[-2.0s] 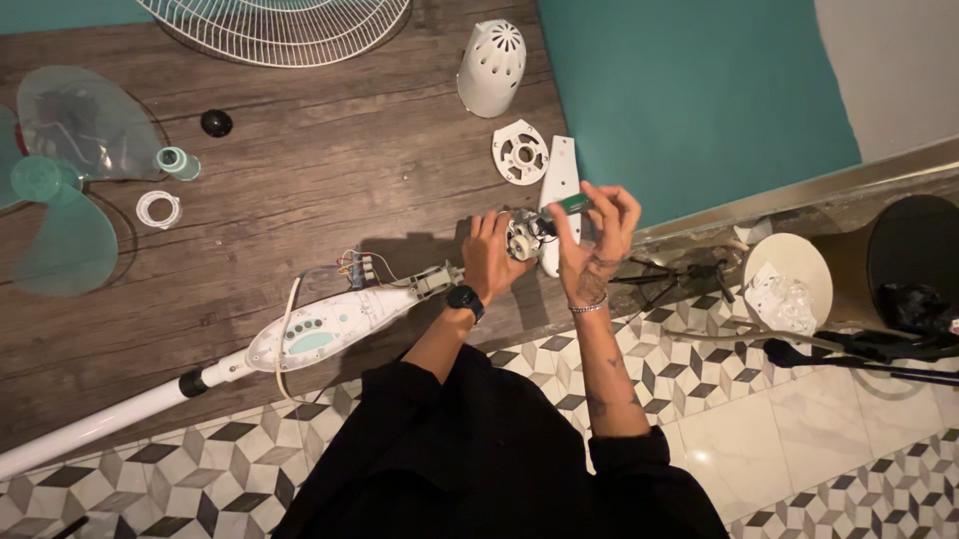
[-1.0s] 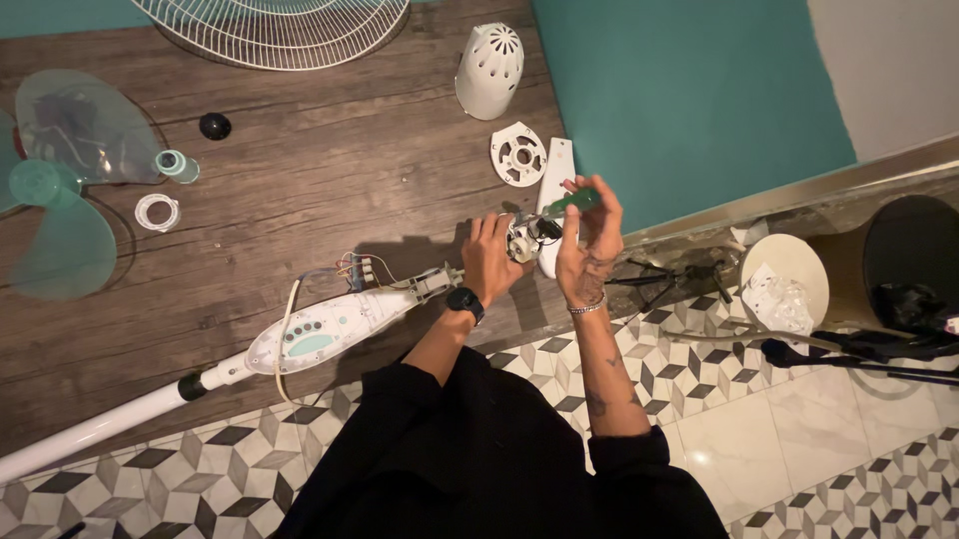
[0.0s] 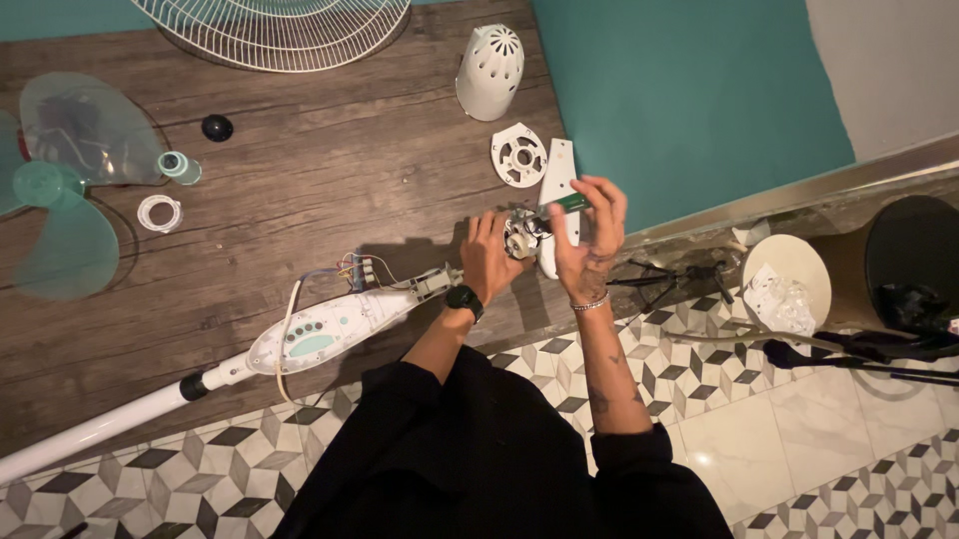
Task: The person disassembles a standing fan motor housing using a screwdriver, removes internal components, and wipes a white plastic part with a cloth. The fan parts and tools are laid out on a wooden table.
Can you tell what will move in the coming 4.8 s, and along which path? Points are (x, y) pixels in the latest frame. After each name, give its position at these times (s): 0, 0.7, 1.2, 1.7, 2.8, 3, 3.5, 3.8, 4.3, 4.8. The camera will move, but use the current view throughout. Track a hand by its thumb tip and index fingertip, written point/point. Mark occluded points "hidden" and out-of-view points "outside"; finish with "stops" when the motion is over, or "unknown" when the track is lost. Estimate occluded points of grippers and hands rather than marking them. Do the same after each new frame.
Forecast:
green-handled screwdriver: (565, 205) (569, 204) (567, 200) (569, 205) (607, 189) (657, 191) (559, 239) (560, 237) (558, 238) (551, 240)
left hand: (530, 257)/(510, 214) (528, 260)/(510, 214) (529, 259)/(510, 215) (528, 259)/(509, 215) (527, 262)/(512, 217) (529, 262)/(511, 217) (514, 254)/(507, 214) (520, 257)/(506, 214) (522, 258)/(505, 215) (507, 251)/(502, 213)
right hand: (556, 209)/(576, 185) (571, 207)/(588, 175) (569, 206)/(585, 173) (559, 203)/(581, 183) (613, 189)/(664, 162) (640, 183)/(687, 150) (513, 249)/(543, 215) (529, 228)/(541, 212) (518, 241)/(538, 211) (509, 245)/(538, 219)

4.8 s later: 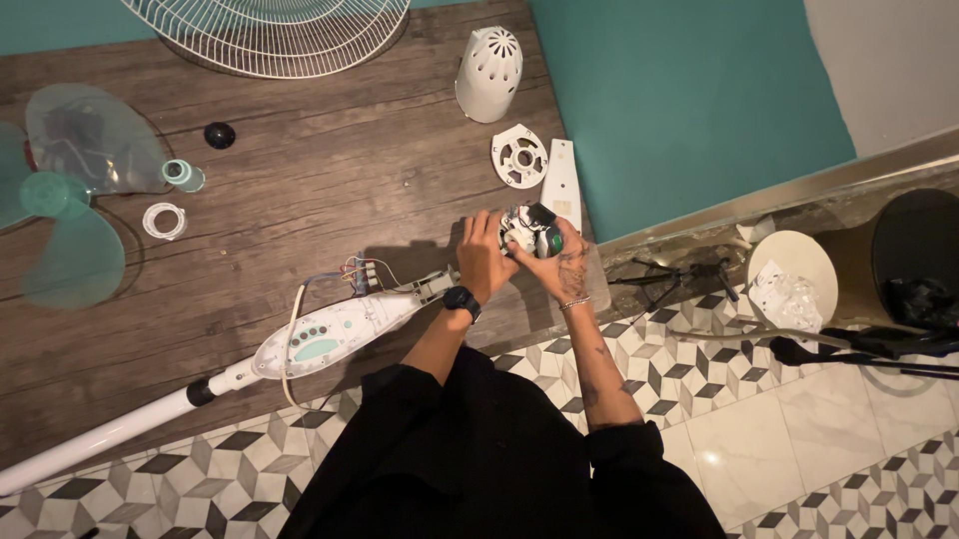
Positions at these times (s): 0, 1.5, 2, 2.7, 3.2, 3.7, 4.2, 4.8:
green-handled screwdriver: (553, 240) (597, 208) (590, 206) (591, 204) (563, 189) (572, 185) stops
white gearbox with black capacitor: (529, 225) (510, 220) stops
left hand: (509, 251)/(503, 213) (508, 256)/(493, 198) (510, 254)/(497, 205) (514, 255)/(496, 199) (514, 252)/(490, 197) (514, 253)/(506, 197) stops
right hand: (511, 245)/(539, 219) (621, 192)/(629, 185) (614, 194)/(626, 190) (605, 192)/(621, 185) (552, 193)/(579, 165) (561, 189)/(580, 164) (571, 187)/(587, 159) (569, 192)/(585, 167)

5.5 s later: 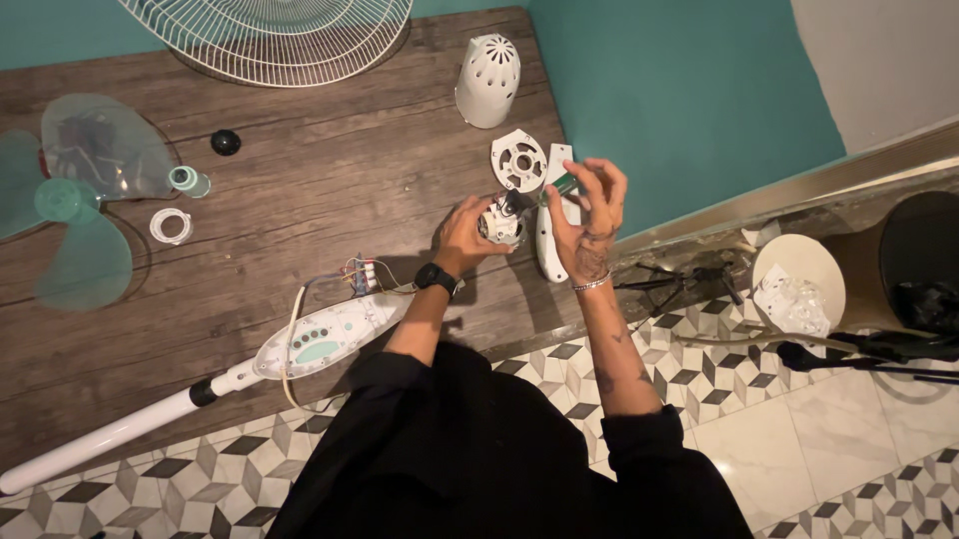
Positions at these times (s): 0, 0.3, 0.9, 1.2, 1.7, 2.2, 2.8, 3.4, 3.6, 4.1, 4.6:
left hand: (511, 252)/(495, 195) (510, 254)/(495, 195) (507, 253)/(495, 201) (506, 252)/(485, 200) (507, 253)/(485, 198) (503, 244)/(484, 191) (507, 249)/(485, 206) (509, 251)/(490, 205) (507, 253)/(497, 188) (509, 252)/(497, 198) (511, 257)/(519, 191)

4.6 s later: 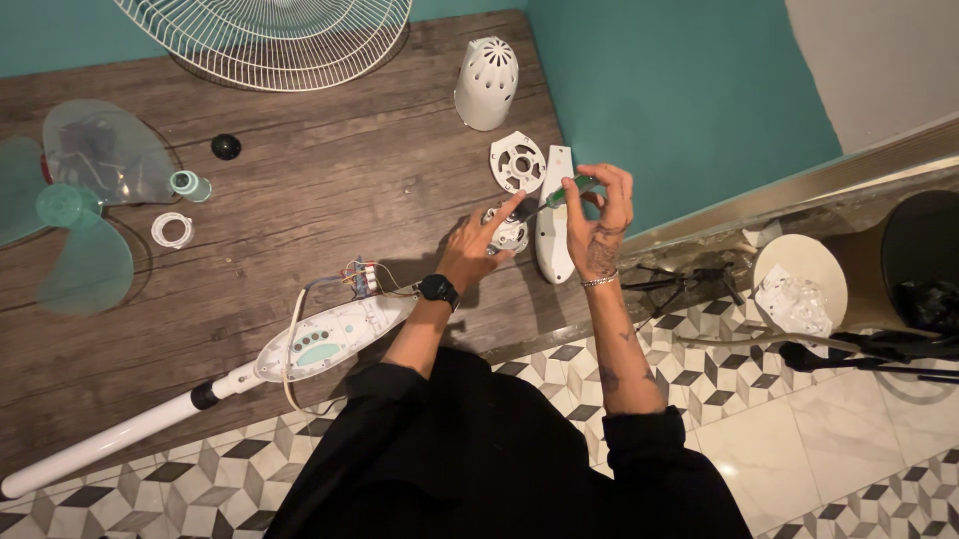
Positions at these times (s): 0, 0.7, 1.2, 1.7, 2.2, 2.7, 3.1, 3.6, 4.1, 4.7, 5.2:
green-handled screwdriver: (562, 193) (561, 196) (562, 188) (563, 189) (618, 173) (518, 239) (515, 239) (513, 244) (517, 252) (515, 258) (513, 259)
round metal fan motor: (508, 234) (507, 230) (506, 232) (506, 227) (504, 229) (490, 233) (483, 230) (479, 233) (481, 239) stops
white gearbox with black capacitor: (515, 222) (511, 217) (511, 218) (509, 213) (508, 216) (499, 225) (495, 225) (491, 229) (493, 236) stops
left hand: (513, 258)/(520, 192) (510, 253)/(509, 184) (510, 255)/(510, 184) (509, 251)/(504, 181) (509, 253)/(505, 183) (495, 259)/(477, 200) (487, 258)/(477, 206) (484, 261)/(475, 208) (485, 266)/(478, 211) (481, 262)/(478, 216) (481, 255)/(479, 212)
right hand: (566, 181)/(582, 167) (561, 192)/(572, 172) (553, 190)/(572, 159) (559, 192)/(567, 170) (609, 179)/(630, 148) (498, 240)/(514, 233) (505, 237)/(514, 228) (503, 240)/(510, 232) (503, 246)/(514, 235) (481, 255)/(505, 225) (473, 245)/(507, 229)

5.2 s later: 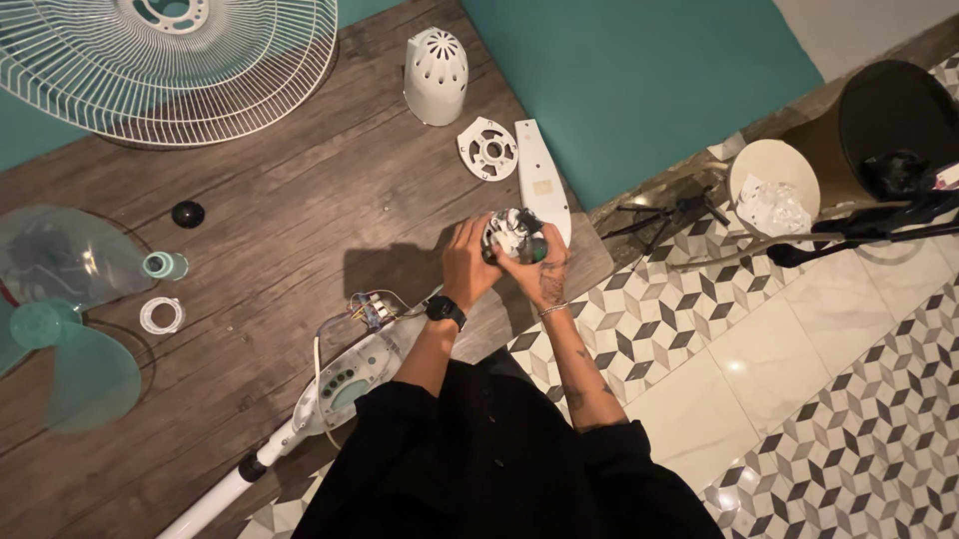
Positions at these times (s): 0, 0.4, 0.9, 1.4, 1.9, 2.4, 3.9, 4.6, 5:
green-handled screwdriver: (536, 249) (540, 242) (539, 239) (543, 234) (549, 232) (569, 236) (531, 170) (494, 161) (486, 158)
round metal fan motor: (502, 240) (500, 240) (496, 239) (490, 236) (478, 227) (478, 224) (513, 238) (515, 232) (514, 230)
white gearbox with black capacitor: (515, 232) (516, 231) (514, 228) (516, 220) (524, 215) (543, 222) (514, 169) (482, 165) (475, 164)
left hand: (502, 252)/(491, 213) (504, 261)/(489, 213) (502, 268)/(483, 209) (503, 260)/(477, 209) (500, 256)/(457, 205) (499, 248)/(457, 204) (536, 254)/(484, 229) (538, 248)/(486, 225) (538, 244)/(487, 223)
right hand: (495, 247)/(522, 222) (498, 245)/(519, 217) (494, 245)/(514, 215) (496, 236)/(515, 209) (505, 233)/(528, 213) (526, 233)/(551, 226) (505, 194)/(519, 159) (479, 187)/(485, 159) (471, 187)/(473, 163)

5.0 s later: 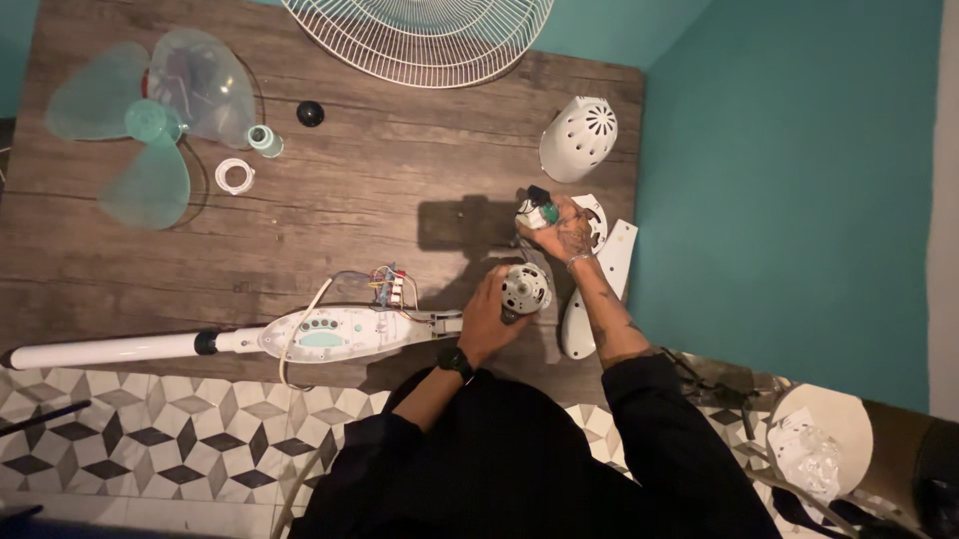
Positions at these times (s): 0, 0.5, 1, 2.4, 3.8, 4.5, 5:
green-handled screwdriver: (548, 213) (546, 207) (534, 201) (567, 264) (536, 234) (502, 217) (556, 228)
white gearbox with black capacitor: (533, 210) (526, 206) (515, 198) (503, 215) (503, 215) (501, 230) (533, 223)
left hand: (535, 316)/(506, 265) (538, 313)/(508, 264) (537, 297)/(502, 254) (536, 303)/(502, 259) (534, 321)/(507, 267) (533, 324)/(507, 267) (521, 317)/(505, 262)
right hand: (518, 226)/(535, 208) (516, 219)/(531, 206) (508, 211)/(529, 192) (544, 262)/(551, 252) (516, 242)/(522, 215) (495, 237)/(493, 215) (527, 226)/(542, 204)

